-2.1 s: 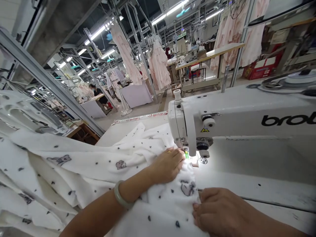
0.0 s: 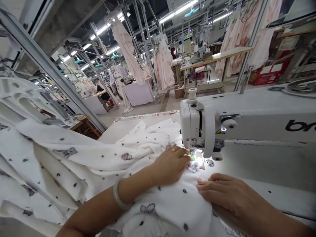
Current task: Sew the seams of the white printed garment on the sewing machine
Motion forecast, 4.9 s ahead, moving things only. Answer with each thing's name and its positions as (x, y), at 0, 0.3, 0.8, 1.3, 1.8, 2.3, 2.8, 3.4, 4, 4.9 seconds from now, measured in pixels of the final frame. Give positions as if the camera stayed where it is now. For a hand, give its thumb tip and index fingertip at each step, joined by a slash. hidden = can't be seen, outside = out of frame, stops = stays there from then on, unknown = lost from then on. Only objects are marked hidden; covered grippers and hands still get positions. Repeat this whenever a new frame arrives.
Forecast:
left hand: (186, 163)/(189, 164) (183, 169)/(187, 169) (184, 160)/(188, 161) (184, 182)/(188, 176) (191, 169)/(183, 175) (190, 183)/(193, 181) (187, 189)/(200, 181) (187, 176)/(196, 170) (196, 172)/(192, 168) (189, 175)/(192, 173)
right hand: (204, 193)/(198, 200) (204, 188)/(200, 199) (202, 177)/(198, 180) (201, 180)/(197, 185) (205, 185)/(202, 188) (204, 188)/(211, 196) (205, 182)/(196, 178) (206, 175)/(202, 176) (205, 175)/(198, 176) (207, 175)/(197, 171)

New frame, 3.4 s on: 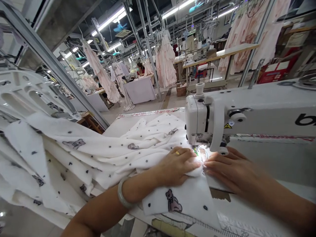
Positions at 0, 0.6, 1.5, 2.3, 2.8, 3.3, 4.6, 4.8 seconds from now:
left hand: (191, 171)/(200, 165) (201, 167)/(196, 163) (193, 171)/(195, 169) (191, 161)/(194, 159) (181, 164)/(185, 164) (192, 189)/(200, 177) (198, 174)/(198, 178) (200, 178)/(198, 180)
right hand: (211, 170)/(206, 172) (210, 170)/(202, 171) (211, 170)/(202, 167) (209, 175)/(199, 168) (213, 203)/(203, 207) (215, 210)/(207, 214) (208, 191)/(211, 197) (210, 192)/(211, 198)

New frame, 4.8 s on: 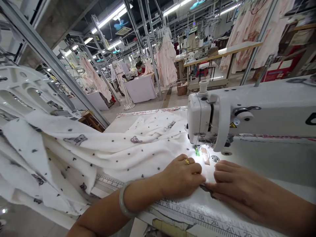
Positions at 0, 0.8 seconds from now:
left hand: (201, 178)/(199, 180) (191, 167)/(197, 163)
right hand: (212, 192)/(212, 198) (207, 177)/(198, 168)

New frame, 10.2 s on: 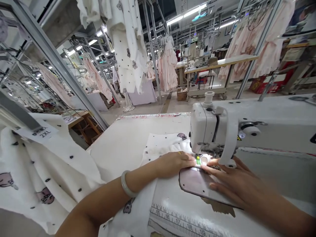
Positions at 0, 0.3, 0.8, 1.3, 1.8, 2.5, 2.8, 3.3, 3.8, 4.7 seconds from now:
white printed ruffled fabric panel: (158, 161) (158, 160) (158, 159) (155, 188) (154, 184) (163, 183) (163, 181) (165, 179) (167, 171) (167, 171)
left hand: (189, 166)/(198, 167) (186, 162)/(197, 163) (185, 161)/(196, 162) (171, 140)/(178, 138) (194, 188)/(192, 177) (190, 174)/(199, 168) (191, 174)/(200, 169) (190, 176)/(200, 175) (186, 165)/(196, 164) (151, 141)/(151, 137)

